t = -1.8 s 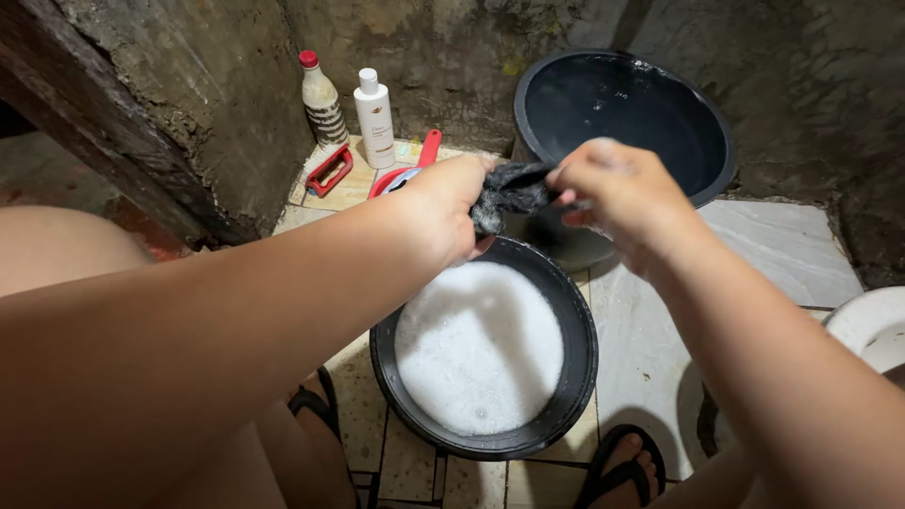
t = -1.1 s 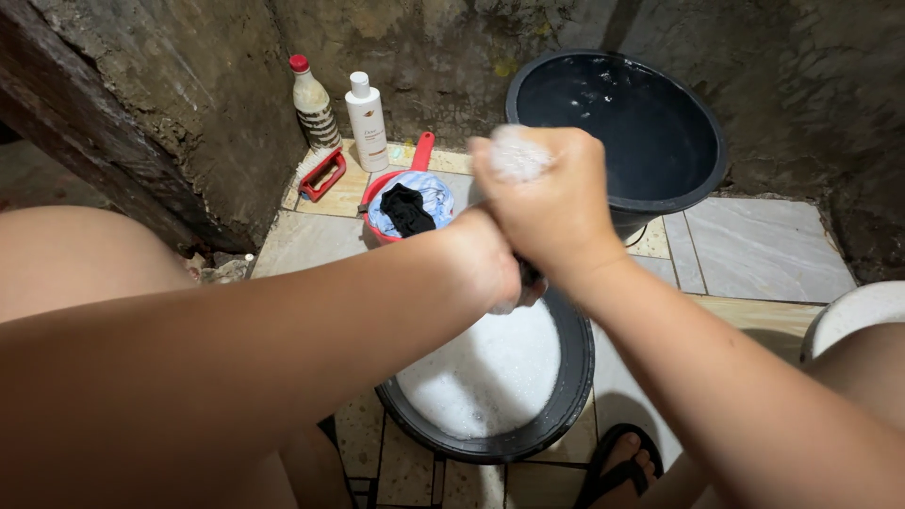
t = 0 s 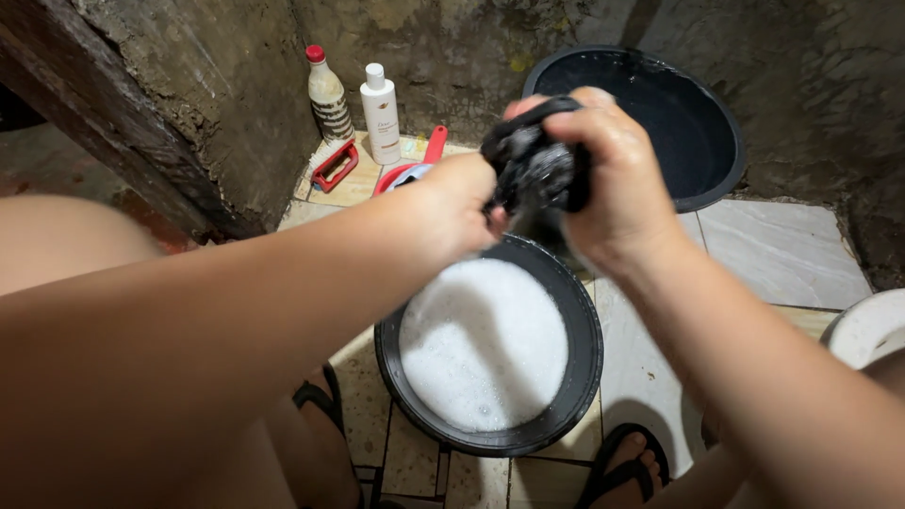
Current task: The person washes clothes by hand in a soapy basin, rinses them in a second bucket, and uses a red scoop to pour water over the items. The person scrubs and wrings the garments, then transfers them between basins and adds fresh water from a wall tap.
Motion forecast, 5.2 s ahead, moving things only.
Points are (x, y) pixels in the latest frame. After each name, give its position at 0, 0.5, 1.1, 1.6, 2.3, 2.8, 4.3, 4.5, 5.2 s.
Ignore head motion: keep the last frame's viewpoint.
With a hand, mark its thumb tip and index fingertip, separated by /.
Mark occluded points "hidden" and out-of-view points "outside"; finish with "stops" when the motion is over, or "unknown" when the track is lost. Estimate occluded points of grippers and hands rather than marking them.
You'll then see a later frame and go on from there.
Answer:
small black garment: (537, 163) (536, 254) (561, 230) (579, 246) hidden hidden hidden hidden (544, 272)
left hand: (515, 152)/(524, 155) (539, 172)/(547, 189) (548, 213)/(563, 205) (567, 203)/(560, 229) (636, 254)/(614, 258) (661, 200)/(637, 223) (606, 213)/(566, 255) (612, 197)/(580, 234) (551, 200)/(524, 183)
right hand: (560, 125)/(558, 119) (504, 163)/(521, 188) (544, 152)/(545, 171) (582, 192)/(585, 198) (552, 242)/(523, 238) (539, 236)/(503, 236) (513, 241)/(525, 272) (521, 235)/(520, 268) (538, 227)/(524, 225)

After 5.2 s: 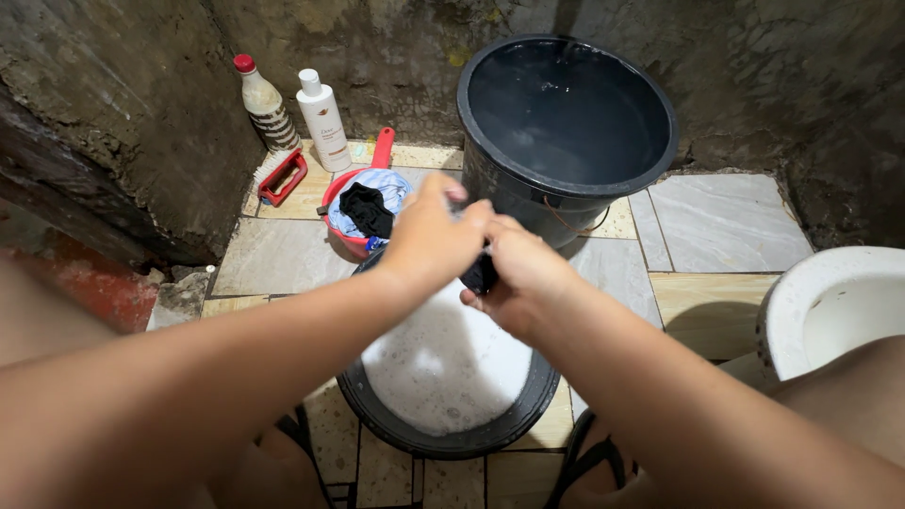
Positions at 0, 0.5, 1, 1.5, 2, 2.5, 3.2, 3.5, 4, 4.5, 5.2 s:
small black garment: (481, 271) (387, 202) (383, 216) (367, 215) (381, 205) (381, 195) (362, 199) stops
left hand: (489, 193)/(460, 178) (382, 179)/(352, 165) (375, 230)/(374, 206) (343, 202)/(336, 198) (368, 174)/(365, 159) (374, 198)/(368, 165) (442, 316)/(431, 289) (436, 332)/(430, 308) (433, 357)/(428, 326) (403, 371)/(399, 368) (371, 363)/(326, 334)
right hand: (480, 222)/(467, 221) (468, 222)/(475, 180) (482, 224)/(486, 185) (482, 216)/(481, 180) (483, 219)/(479, 186) (477, 221)/(472, 190) (449, 332)/(442, 306) (451, 359)/(447, 331) (443, 359)/(434, 331) (445, 367)/(433, 354) (448, 385)/(437, 373)

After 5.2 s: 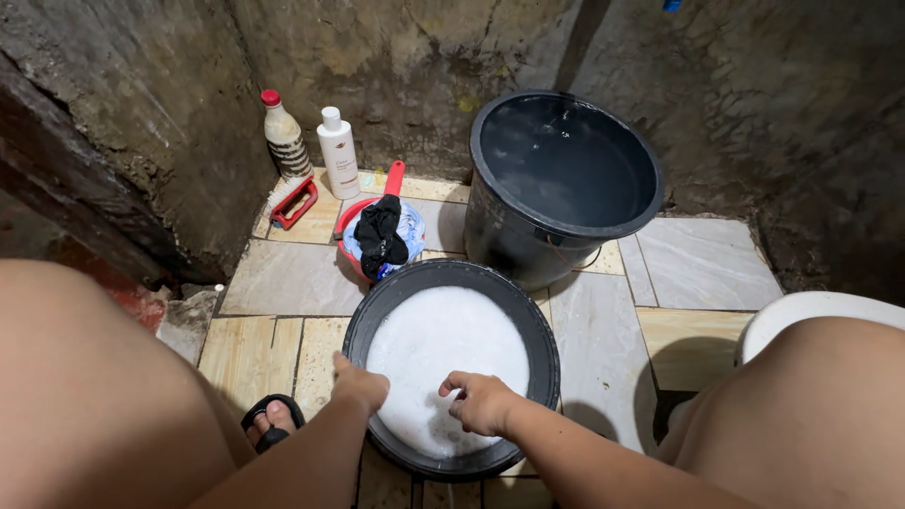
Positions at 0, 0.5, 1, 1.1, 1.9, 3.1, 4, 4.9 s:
shallow black plastic basin: (451, 369) (458, 357) (471, 356) (474, 358) (490, 366) stops
left hand: (376, 384)/(332, 355) (370, 370)/(371, 373) (392, 369)/(398, 367) (393, 370)/(399, 368) (430, 368)/(425, 383) (430, 352)/(422, 367) (442, 334)/(433, 344) (433, 330)/(415, 327)
right hand: (452, 406)/(441, 394) (451, 403)/(438, 387) (440, 445)/(423, 399) (439, 449)/(421, 401) (442, 456)/(430, 386) (441, 439)/(429, 381) (448, 410)/(440, 360) (455, 408)/(436, 362)

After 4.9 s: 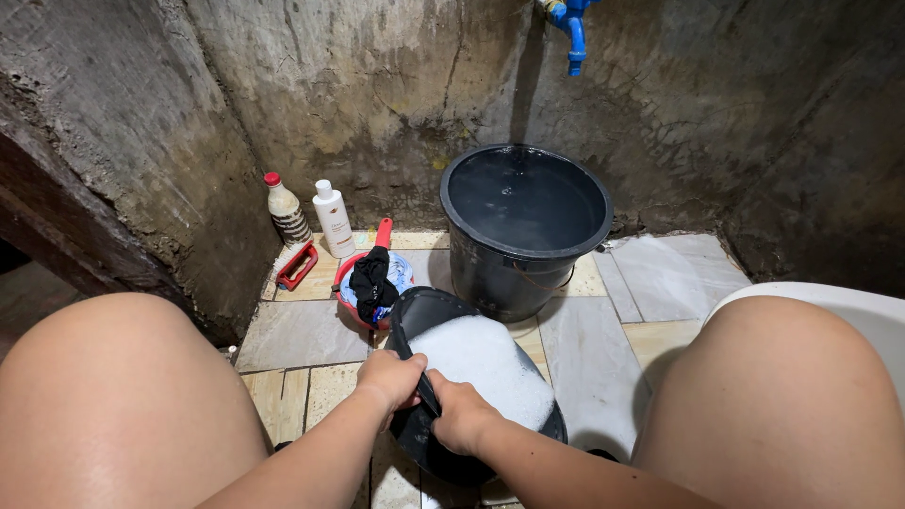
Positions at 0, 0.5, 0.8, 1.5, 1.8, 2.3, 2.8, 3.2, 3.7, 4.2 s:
shallow black plastic basin: (474, 385) (472, 377) (473, 373) (457, 373) (455, 377) (448, 370) (444, 369) stops
left hand: (421, 358)/(407, 359) (439, 344)/(425, 360) (443, 346)/(433, 357) (430, 342)/(428, 350) (437, 332)/(443, 330) (461, 335)/(472, 318) stops
right hand: (443, 425)/(425, 386) (447, 399)/(436, 366) (450, 391)/(450, 342) (445, 379)/(453, 335) (448, 363)/(451, 336) (459, 338)/(463, 312) (465, 334)/(469, 306) stops

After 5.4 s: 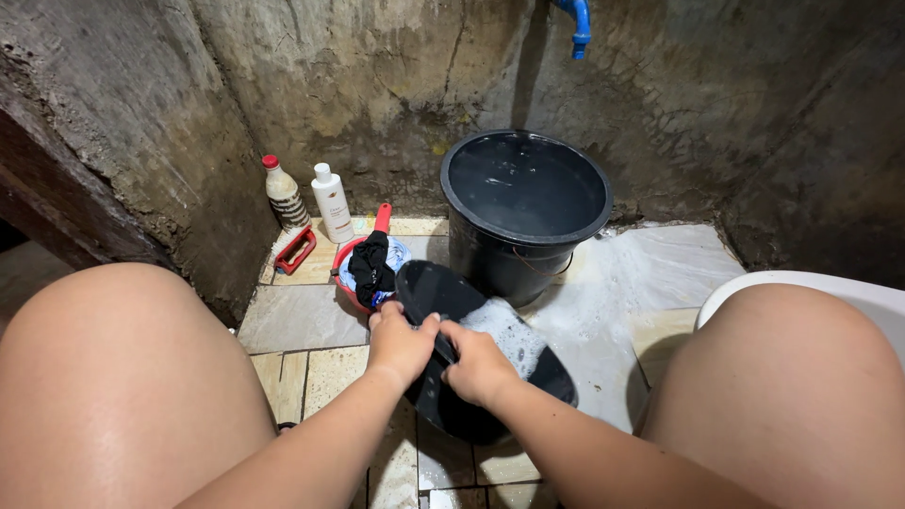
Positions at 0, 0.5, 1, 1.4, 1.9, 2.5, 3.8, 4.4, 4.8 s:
shallow black plastic basin: (481, 353) (481, 359) (475, 368) (472, 376) (476, 363) stops
left hand: (436, 313)/(399, 301) (422, 344)/(405, 338) (399, 395)/(380, 378) (395, 402)/(376, 391) (421, 325)/(411, 314) (472, 292)/(482, 297) (475, 275)/(480, 285) (467, 293)/(478, 295) (469, 260)/(487, 261)
right hand: (448, 374)/(436, 333) (448, 396)/(428, 367) (432, 438)/(422, 405) (469, 238)/(465, 235) (512, 204)/(510, 209) (468, 216)/(463, 226) (440, 244)/(454, 264) (506, 203)/(503, 216) (462, 190)/(465, 208)

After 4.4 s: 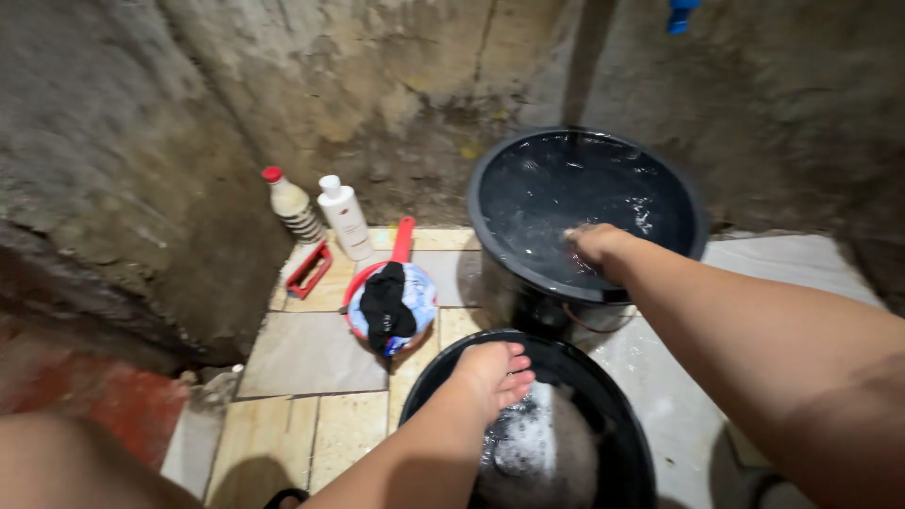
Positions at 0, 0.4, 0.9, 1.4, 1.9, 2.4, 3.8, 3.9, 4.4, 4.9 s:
shallow black plastic basin: (526, 445) (526, 445) (526, 445) (527, 462) (530, 486) (510, 505) outside outside outside outside
left hand: (507, 351)/(521, 351) (509, 307)/(533, 306) (468, 439)/(428, 423) (441, 494)/(447, 499) (441, 473)/(452, 496) (420, 462)/(429, 482) (412, 400)/(399, 429) (417, 399)/(406, 428) (499, 382)/(481, 396) (539, 372)/(528, 359)
right hand: (556, 225)/(551, 240) (501, 228)/(506, 254) (516, 402)/(512, 396) (529, 449)/(522, 438) (511, 485)/(504, 474) (504, 508)/(492, 496) outside (452, 495)/outside outside/(448, 461) (488, 507)/(463, 434)

